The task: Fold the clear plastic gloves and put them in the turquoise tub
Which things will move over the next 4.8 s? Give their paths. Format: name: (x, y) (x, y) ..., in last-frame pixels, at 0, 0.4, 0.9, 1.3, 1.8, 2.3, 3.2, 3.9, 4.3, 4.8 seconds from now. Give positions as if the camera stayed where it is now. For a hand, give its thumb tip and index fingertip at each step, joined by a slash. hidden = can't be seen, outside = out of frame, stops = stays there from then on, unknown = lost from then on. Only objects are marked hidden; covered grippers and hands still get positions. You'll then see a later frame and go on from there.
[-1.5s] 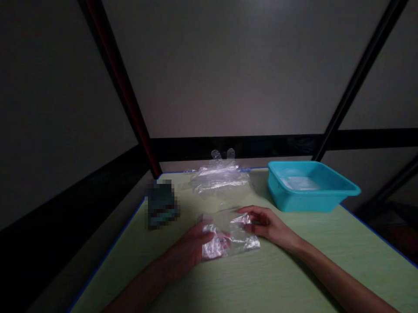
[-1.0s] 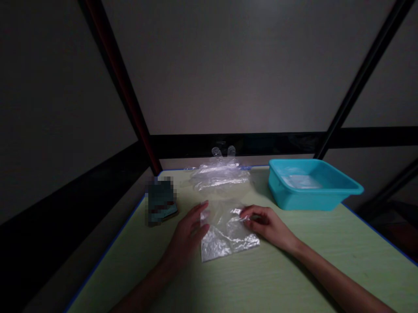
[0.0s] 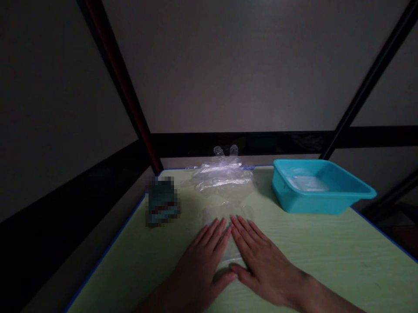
clear plastic glove: (229, 235) (232, 235) (233, 230) (236, 232) (236, 254) (232, 247) (232, 242) stops
left hand: (233, 274)/(234, 232) (223, 269)/(230, 230) (221, 261)/(231, 234) (217, 230)/(215, 235) (216, 228)/(214, 223) (201, 216)/(192, 201) (206, 227)/(209, 214) (208, 230)/(212, 223) stops
right hand: (233, 270)/(228, 229) (259, 262)/(250, 252) (262, 245)/(256, 248) (260, 227)/(265, 230) (254, 221)/(260, 223) (270, 259)/(272, 254) (245, 247)/(241, 213) (274, 265)/(270, 262) (275, 260)/(274, 268) (274, 255)/(260, 250)

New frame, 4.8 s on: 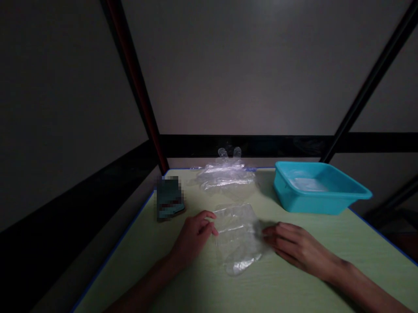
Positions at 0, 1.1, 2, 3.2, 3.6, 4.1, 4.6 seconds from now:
clear plastic glove: (238, 238) (233, 217) (239, 216) (236, 224) (234, 218) stops
left hand: (214, 224)/(217, 222) (215, 224)/(210, 207) (259, 237)/(246, 207) (210, 214)/(215, 198) (248, 264)/(258, 232) (252, 289)/(263, 242) (257, 295)/(265, 245)
right hand: (275, 250)/(262, 246) (255, 212)/(252, 206) (247, 224)/(241, 205) (256, 230)/(255, 235) (264, 211)/(262, 214) (262, 209)/(259, 216) (259, 214)/(253, 223)

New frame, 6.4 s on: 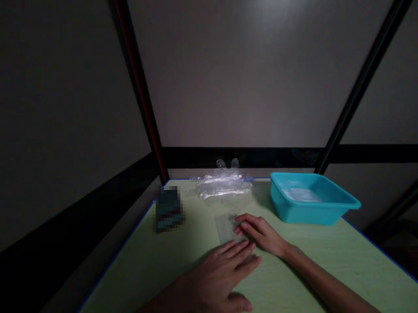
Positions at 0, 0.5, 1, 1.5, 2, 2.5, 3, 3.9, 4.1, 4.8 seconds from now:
clear plastic glove: (229, 233) (232, 231) (231, 231) (235, 241) (235, 238) (237, 224) (235, 224) (233, 227) (233, 229) (238, 222)
left hand: outside/(262, 262) outside/(260, 257) outside/(262, 258) (218, 240)/(225, 228) (219, 239)/(227, 234) (222, 234)/(221, 217) (223, 231)/(219, 212) (231, 252)/(235, 225) (229, 253)/(235, 225) (229, 227)/(231, 233)
right hand: (243, 224)/(235, 223) (248, 218)/(242, 218) (249, 227)/(241, 224) (253, 259)/(255, 263) (256, 260)/(249, 263) (245, 215)/(245, 216) (241, 229)/(237, 214) (231, 255)/(230, 221) (232, 255)/(230, 220) (245, 225)/(245, 224)

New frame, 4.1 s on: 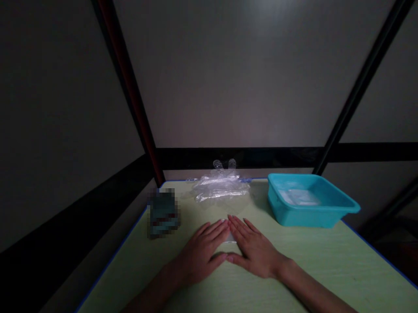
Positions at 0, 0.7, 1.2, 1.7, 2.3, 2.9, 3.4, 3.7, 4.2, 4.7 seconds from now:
clear plastic glove: (230, 233) (235, 227) (269, 199) (297, 186) (288, 197) (290, 197) (297, 197) (297, 197) hidden hidden
clear plastic glove: hidden hidden hidden hidden hidden hidden hidden hidden (218, 185) (211, 176)
left hand: (226, 258)/(233, 229) (226, 231)/(228, 236) (260, 210)/(259, 209) (279, 196)/(273, 198) (280, 198)/(276, 200) (277, 198)/(275, 201) (254, 185)/(252, 187) (240, 197)/(238, 199) (209, 216)/(208, 219) (203, 216)/(204, 211)
right hand: (229, 259)/(227, 222) (242, 229)/(242, 227) (275, 203)/(281, 208) (300, 184)/(306, 184) (301, 200)/(284, 198) (281, 203)/(273, 194) (289, 203)/(278, 191) (286, 185)/(277, 181) (225, 193)/(226, 187) (228, 181)/(229, 188)

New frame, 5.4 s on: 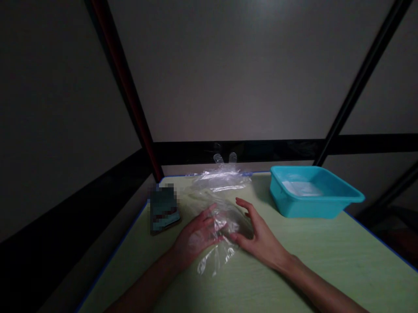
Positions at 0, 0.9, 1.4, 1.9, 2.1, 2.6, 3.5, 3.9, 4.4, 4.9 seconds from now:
clear plastic glove: (217, 233) (220, 237) (226, 251) (236, 252) (236, 255) (235, 255) (232, 245) (229, 244) (236, 247) (237, 247)
left hand: (208, 213)/(216, 205) (180, 201)/(179, 199) (222, 244)/(229, 231) outside outside/(274, 299) outside/(276, 299) outside/(274, 289) outside/(272, 284) (232, 270)/(238, 239) (235, 271)/(244, 253)
right hand: (233, 233)/(236, 204) (264, 228)/(251, 215) (250, 294)/(222, 273) (244, 232)/(233, 232) (235, 260)/(218, 240) (219, 269)/(200, 244) (213, 212)/(204, 198) (250, 227)/(242, 207) (265, 236)/(265, 229) (279, 241)/(273, 234)

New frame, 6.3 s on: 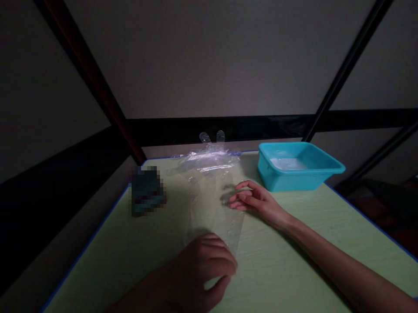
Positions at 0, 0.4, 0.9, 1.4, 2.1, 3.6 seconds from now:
clear plastic glove: (213, 219) (214, 221) (217, 228) (215, 225) (216, 228) (228, 229)
left hand: (230, 280)/(239, 285) (233, 280)/(246, 276) (201, 211)/(205, 197) (189, 192)/(191, 178) (204, 224)/(212, 201) (215, 248)/(221, 213)
right hand: (240, 196)/(237, 191) (245, 208)/(230, 201) (238, 215)/(224, 207) (236, 219)/(223, 215) (232, 219)/(222, 211) (232, 238)/(221, 206)

